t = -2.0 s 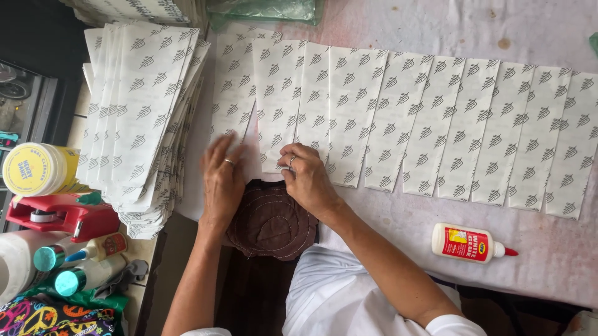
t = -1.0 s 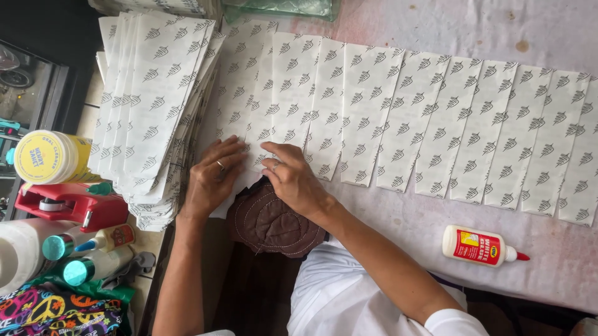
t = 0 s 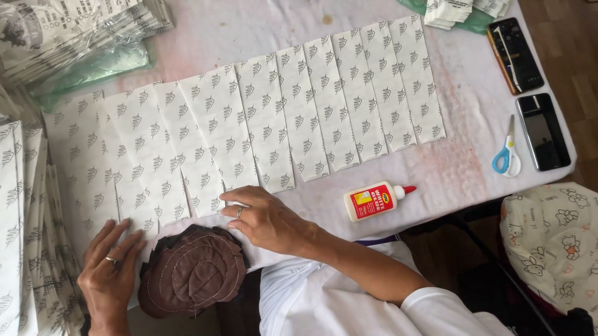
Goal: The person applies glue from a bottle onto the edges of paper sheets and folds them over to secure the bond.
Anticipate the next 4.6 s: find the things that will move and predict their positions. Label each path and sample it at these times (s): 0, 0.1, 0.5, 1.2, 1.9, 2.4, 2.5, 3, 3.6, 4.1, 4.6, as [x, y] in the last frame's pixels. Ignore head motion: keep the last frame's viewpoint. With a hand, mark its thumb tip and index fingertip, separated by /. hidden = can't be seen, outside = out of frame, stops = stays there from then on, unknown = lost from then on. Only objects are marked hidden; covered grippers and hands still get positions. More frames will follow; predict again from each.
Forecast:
white glue bottle with red tip: [374, 201] [374, 201] [374, 201] [374, 201] [374, 201] [374, 201] [374, 201] [374, 201] [374, 201] [416, 196] [523, 137]
white patterned paper sheet: [79, 168] [79, 168] [79, 168] [79, 168] [77, 183] [84, 182] [85, 182] [82, 177] [114, 182] stops
left hand: [144, 241]/[139, 233] [144, 244]/[138, 234] [140, 246]/[134, 238] [135, 238]/[131, 238] [98, 254]/[98, 239] [99, 249]/[98, 241] [101, 248]/[99, 240] [100, 240]/[96, 239] [82, 241]/[75, 232] [390, 131]/[395, 125] [427, 142]/[427, 131]
right hand: [231, 226]/[223, 212] [234, 224]/[227, 210] [177, 235]/[173, 230] [151, 236]/[154, 237] [113, 247]/[107, 241] [118, 240]/[120, 240] [115, 238]/[119, 239] [113, 238]/[116, 237] [228, 237]/[217, 243] [420, 210]/[422, 184] [498, 144]/[530, 127]

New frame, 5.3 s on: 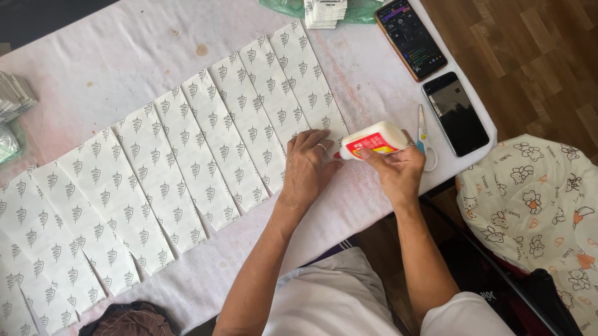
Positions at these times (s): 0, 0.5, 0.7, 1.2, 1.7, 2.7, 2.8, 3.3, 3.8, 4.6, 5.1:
white glue bottle with red tip: [373, 143] [388, 138] [373, 141] [379, 138] [369, 146] [336, 155] [347, 150] [335, 160] [322, 164] [336, 161] [274, 187]
left hand: [336, 164]/[331, 143] [335, 151]/[331, 142] [323, 146]/[331, 142] [319, 144]/[329, 143] [307, 169]/[305, 162] [295, 164]/[301, 161] [292, 164]/[301, 161] [274, 187]/[272, 179] [277, 191]/[272, 178] [239, 187]/[247, 185] [250, 219]/[238, 200]
right hand: [360, 152]/[380, 132] [376, 146]/[398, 126] [362, 152]/[380, 132] [369, 150]/[391, 129] [359, 157]/[377, 137] [325, 167]/[341, 145] [336, 160]/[353, 140] [326, 170]/[342, 149] [311, 174]/[325, 152] [326, 170]/[342, 148] [266, 201]/[276, 178]

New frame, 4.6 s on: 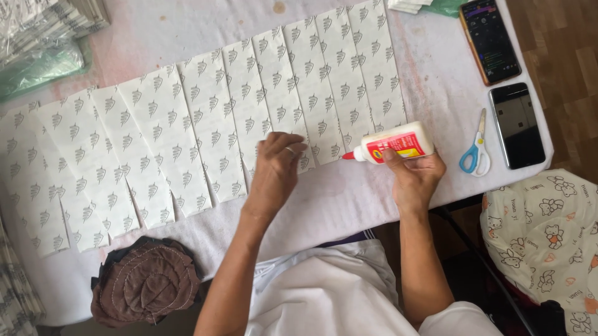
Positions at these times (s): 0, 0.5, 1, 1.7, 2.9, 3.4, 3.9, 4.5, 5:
white glue bottle with red tip: [394, 146] [329, 158] [342, 155] [351, 158] [299, 166] [321, 161] [318, 161] [260, 176] [275, 172]
left hand: [298, 150]/[306, 149] [299, 184]/[292, 162] [292, 168]/[291, 159] [291, 170]/[290, 160] [264, 194]/[255, 174] [263, 182]/[254, 171] [248, 176]/[253, 174] [224, 208]/[218, 186] [224, 199]/[219, 184]
right hand: [382, 152]/[404, 134] [319, 169]/[334, 149] [330, 165]/[347, 144] [340, 168]/[355, 147] [291, 179]/[302, 157] [313, 171]/[326, 151] [310, 171]/[323, 152] [254, 192]/[264, 172] [270, 185]/[279, 165]

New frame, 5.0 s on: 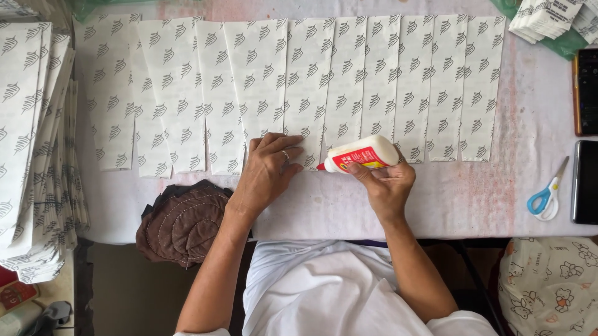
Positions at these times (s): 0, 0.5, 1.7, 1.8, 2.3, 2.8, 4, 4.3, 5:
white glue bottle with red tip: [361, 156] [352, 158] [309, 155] [297, 158] [328, 150] [246, 157] [260, 147] [214, 149] [221, 146]
left hand: [301, 168]/[301, 151] [294, 154]/[301, 152] [261, 170]/[263, 156] [260, 168]/[263, 158] [227, 153]/[237, 150] [221, 188]/[218, 166] [173, 162]/[173, 160] [180, 180]/[177, 167] [180, 171]/[174, 164]
right hand: [352, 167]/[366, 150] [340, 168]/[356, 151] [300, 168]/[313, 149] [287, 171]/[299, 153] [317, 161]/[333, 141] [237, 171]/[249, 151] [252, 159]/[262, 138] [206, 163]/[217, 143] [212, 161]/[222, 141]

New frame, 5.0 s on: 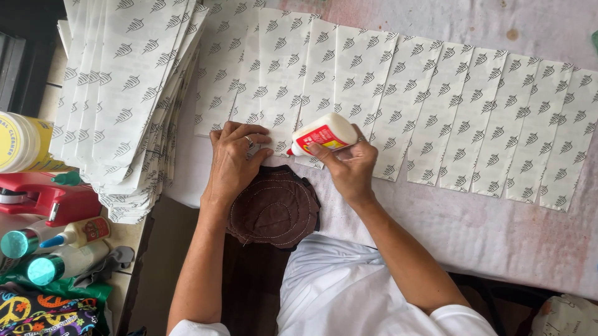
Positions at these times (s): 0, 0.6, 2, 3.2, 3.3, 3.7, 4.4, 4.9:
white glue bottle with red tip: [323, 136] [328, 138] [252, 131] [197, 107] [201, 108] [233, 111] [206, 111] [353, 137]
left hand: [271, 151]/[268, 144] [237, 137]/[251, 134] [229, 149]/[233, 142] [205, 147]/[170, 110] [205, 149]/[169, 111] [200, 144]/[170, 114] [192, 139]/[173, 118] [200, 141]/[194, 119]
right hand: [311, 148]/[324, 131] [316, 148]/[329, 131] [246, 145]/[257, 128] [191, 123]/[207, 108] [194, 124]/[210, 108] [226, 126]/[240, 110] [201, 127]/[217, 111] [354, 136]/[355, 132]

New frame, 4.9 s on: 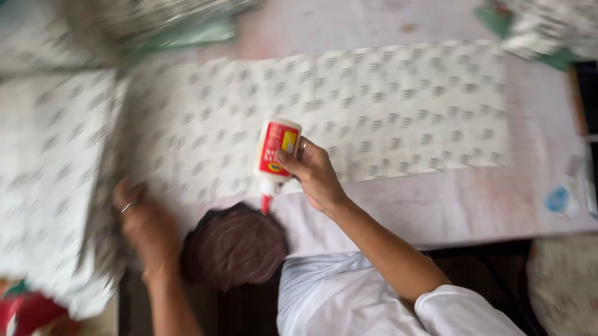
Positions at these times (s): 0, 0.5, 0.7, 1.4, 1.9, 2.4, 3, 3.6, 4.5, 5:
white glue bottle with red tip: [278, 157] [540, 211] [531, 206] [535, 209] stops
white patterned paper sheet: [481, 103] [481, 103] [481, 103] [481, 103] [481, 103] [473, 99] [465, 97] [470, 99] stops
left hand: [146, 202]/[132, 184] [261, 159]/[238, 152] [352, 148]/[349, 137] unknown
right hand: [279, 155]/[282, 150] [540, 209]/[546, 202] [534, 204]/[541, 194] [474, 196]/[473, 190] [511, 163]/[505, 160] [504, 162]/[502, 160] [496, 156]/[496, 160] [492, 160]/[503, 148] [493, 160]/[505, 146] [498, 151]/[500, 140]

